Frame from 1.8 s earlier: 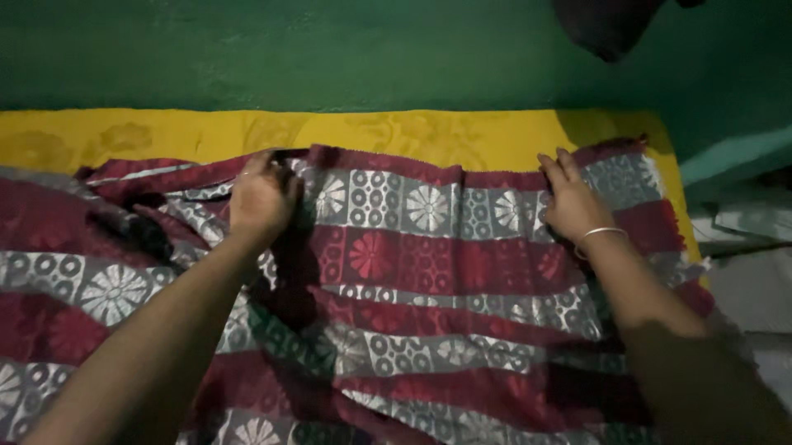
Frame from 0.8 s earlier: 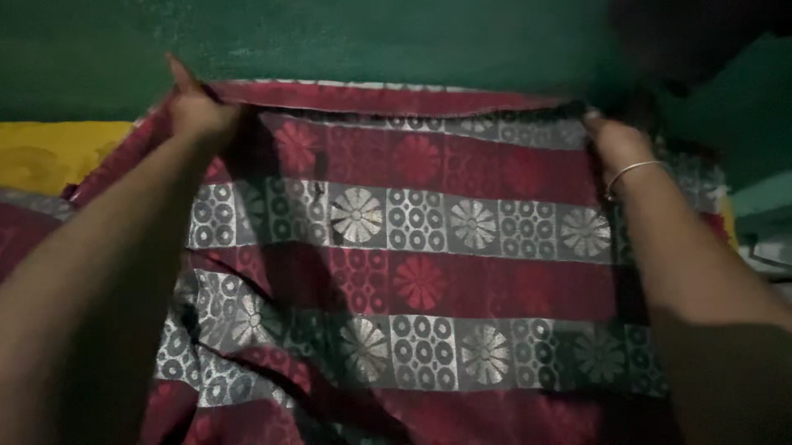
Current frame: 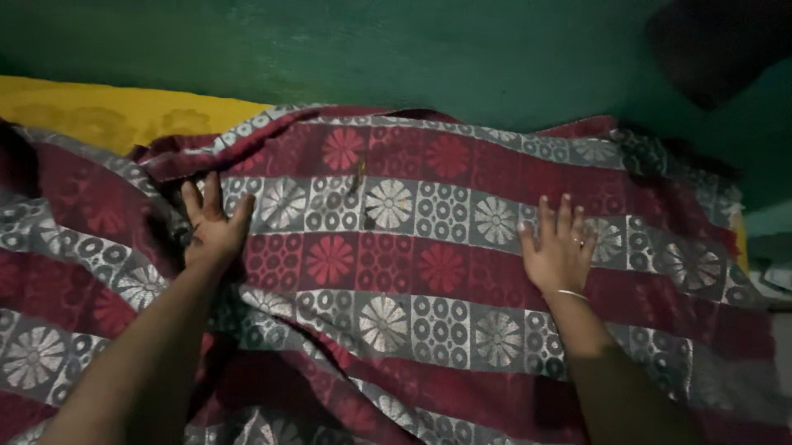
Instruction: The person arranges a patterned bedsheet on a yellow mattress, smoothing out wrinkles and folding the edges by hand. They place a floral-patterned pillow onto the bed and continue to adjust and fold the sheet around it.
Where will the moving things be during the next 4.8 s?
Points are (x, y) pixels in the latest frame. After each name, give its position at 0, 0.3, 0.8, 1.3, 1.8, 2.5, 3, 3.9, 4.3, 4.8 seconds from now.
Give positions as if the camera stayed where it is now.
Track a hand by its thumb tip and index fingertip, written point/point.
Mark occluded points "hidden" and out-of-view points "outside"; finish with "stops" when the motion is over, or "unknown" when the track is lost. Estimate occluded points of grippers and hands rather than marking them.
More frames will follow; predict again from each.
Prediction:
maroon and gray striped floral bedsheet: (371, 297) (362, 298) (352, 291) (344, 280) (360, 255) (348, 274) (343, 315) (385, 346) (413, 332) (472, 298)
left hand: (254, 198)/(211, 172) (235, 211)/(192, 184) (179, 153)/(117, 102) (83, 103)/(73, 106) (131, 30)/(123, 35) (287, 150)/(262, 112) (290, 264)/(266, 225) (339, 292)/(309, 270) (508, 310)/(491, 259) (576, 249)/(550, 236)
right hand: (523, 228)/(546, 198) (536, 234)/(544, 225) (529, 213)/(546, 196) (547, 126)/(547, 121) (587, 107)/(579, 108) (467, 163)/(492, 133) (477, 246)/(482, 208) (589, 333)/(591, 277) (603, 332)/(601, 271) (738, 205)/(749, 197)

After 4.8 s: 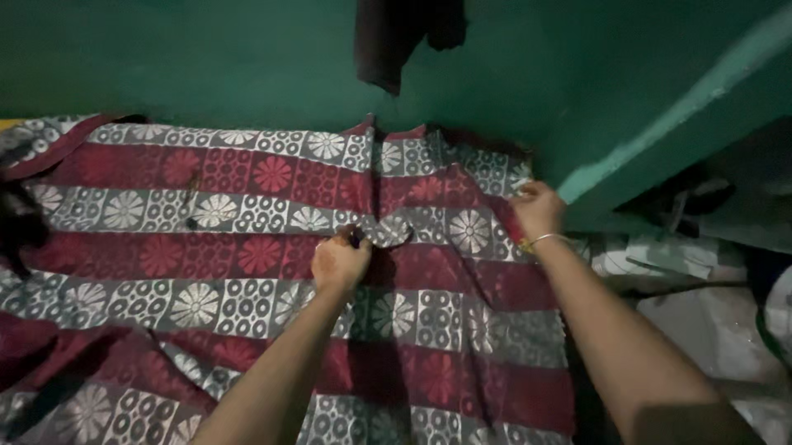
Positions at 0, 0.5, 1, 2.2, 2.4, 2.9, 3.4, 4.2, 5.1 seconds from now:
maroon and gray striped floral bedsheet: (266, 290) (305, 276) (307, 276) (259, 336) (253, 347) (233, 369) (211, 391) outside outside
left hand: (364, 241)/(351, 233) (354, 207)/(326, 190) (365, 212)/(340, 200) (410, 384)/(393, 348) (411, 423)/(396, 385) outside/(374, 399) outside/(245, 406) outside outside
right hand: (510, 194)/(520, 186) (577, 155)/(577, 164) (560, 172)/(582, 166) (551, 326)/(555, 318) (566, 353)/(569, 344) (570, 389)/(577, 390) (533, 415)/(552, 401) outside outside

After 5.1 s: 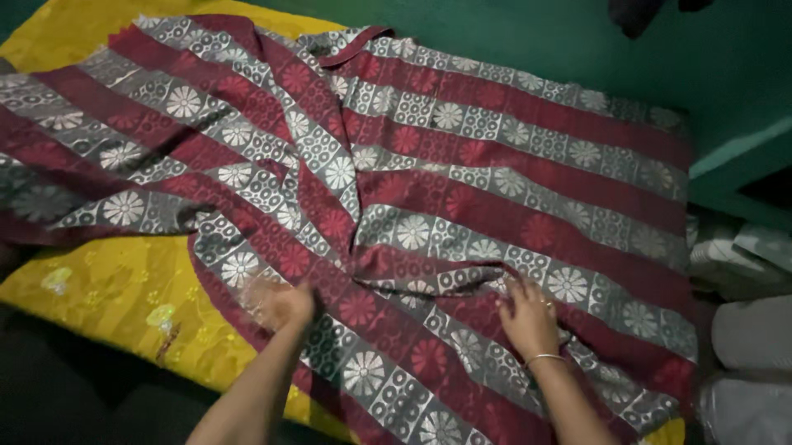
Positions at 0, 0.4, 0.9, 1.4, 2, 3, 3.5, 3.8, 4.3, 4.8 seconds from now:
maroon and gray striped floral bedsheet: (384, 216) (360, 211) (305, 201) (228, 165) (219, 145) (272, 181) (295, 189) (357, 208) (403, 236) (430, 229)
left hand: (295, 282)/(275, 281) (286, 287)/(277, 281) (325, 255)/(314, 233) (250, 236)/(232, 192) (129, 141)/(116, 108) (151, 244)/(173, 237) (151, 294)/(163, 277) (320, 325)/(324, 281) (480, 362)/(472, 315) (532, 324)/(526, 279)
right hand: (501, 303)/(511, 279) (461, 326)/(469, 298) (343, 346)/(371, 283) (336, 265)/(322, 213) (507, 258)/(511, 220) outside (706, 429)/(719, 394) (651, 440)/(663, 409) (717, 430)/(717, 412) (748, 365)/(739, 355)

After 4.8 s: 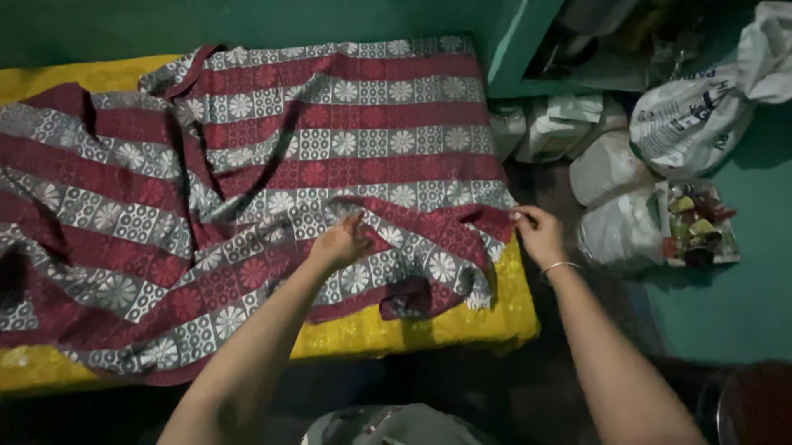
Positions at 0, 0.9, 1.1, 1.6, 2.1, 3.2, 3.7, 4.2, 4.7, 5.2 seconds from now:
maroon and gray striped floral bedsheet: (254, 198) (296, 168) (310, 162) (327, 179) (323, 185) (317, 204) (307, 200) (313, 203) (296, 205) (275, 204)
left hand: (370, 243)/(360, 210) (438, 235)/(428, 209) (469, 242)/(471, 212) (495, 265)/(497, 269) (508, 273)/(509, 277) (339, 285)/(316, 286) (306, 292)/(307, 295) (281, 329)/(287, 335) (302, 338)/(308, 342) (317, 291)/(325, 303)
right hand: (517, 215)/(513, 210) (510, 210)/(514, 212) (513, 210)/(518, 218) (554, 173)/(556, 171) (543, 213)/(541, 219) (535, 251)/(529, 253) (536, 264)/(541, 265) (537, 280)/(534, 274) (537, 280)/(535, 277) (441, 320)/(428, 342)

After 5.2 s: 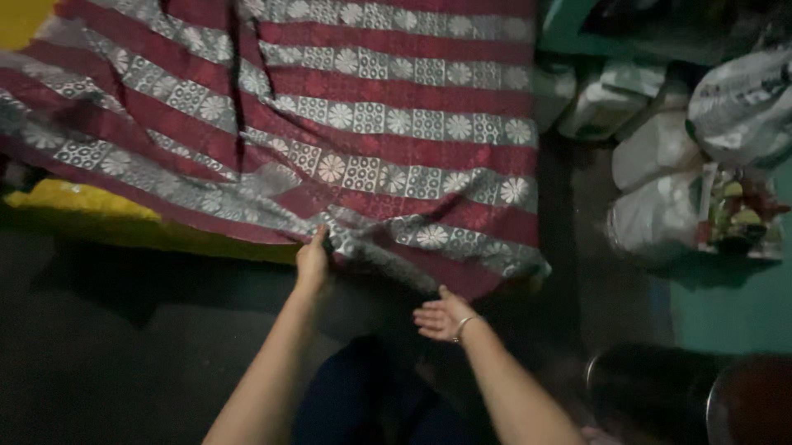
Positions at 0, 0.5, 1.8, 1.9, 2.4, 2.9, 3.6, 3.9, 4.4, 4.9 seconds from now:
maroon and gray striped floral bedsheet: (297, 130) (230, 111) (225, 66) (227, 50) outside (271, 10) (315, 76) (325, 103) (335, 123) (309, 133)
left hand: (323, 227)/(329, 241) (247, 208)/(242, 215) (184, 39)/(191, 49) outside outside (175, 75)/(178, 72) (203, 223)/(208, 205) (210, 238)/(210, 244) (212, 270)/(208, 281) (291, 258)/(285, 232)
right hand: (442, 286)/(425, 306) (435, 223)/(423, 211) (496, 40)/(489, 48) outside outside (520, 107)/(523, 108) (563, 228)/(566, 233) (566, 245)/(566, 249) (569, 265)/(574, 275) (438, 237)/(466, 219)

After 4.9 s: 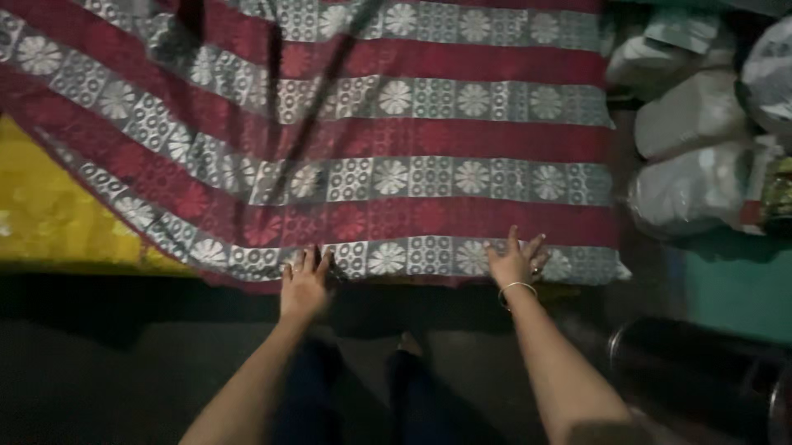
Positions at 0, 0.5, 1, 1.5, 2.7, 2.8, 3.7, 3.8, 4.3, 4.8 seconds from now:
maroon and gray striped floral bedsheet: (340, 136) (318, 143) (318, 137) (294, 110) (271, 71) (272, 73) (46, 10) (69, 32) (141, 39) (88, 9)
left hand: (332, 281)/(322, 251) (216, 272)/(205, 258) (166, 256)/(140, 239) (146, 208)/(139, 201) (108, 134)/(106, 134) (108, 131)/(94, 129) outside outside (37, 96)/(45, 70) outside
right hand: (485, 247)/(514, 225) (363, 249)/(384, 227) (300, 257)/(307, 225) (305, 206)/(321, 178) (144, 113)/(159, 95) (150, 127)/(166, 109) (20, 107)/(32, 52) (44, 99)/(45, 61) (50, 38)/(66, 24) outside

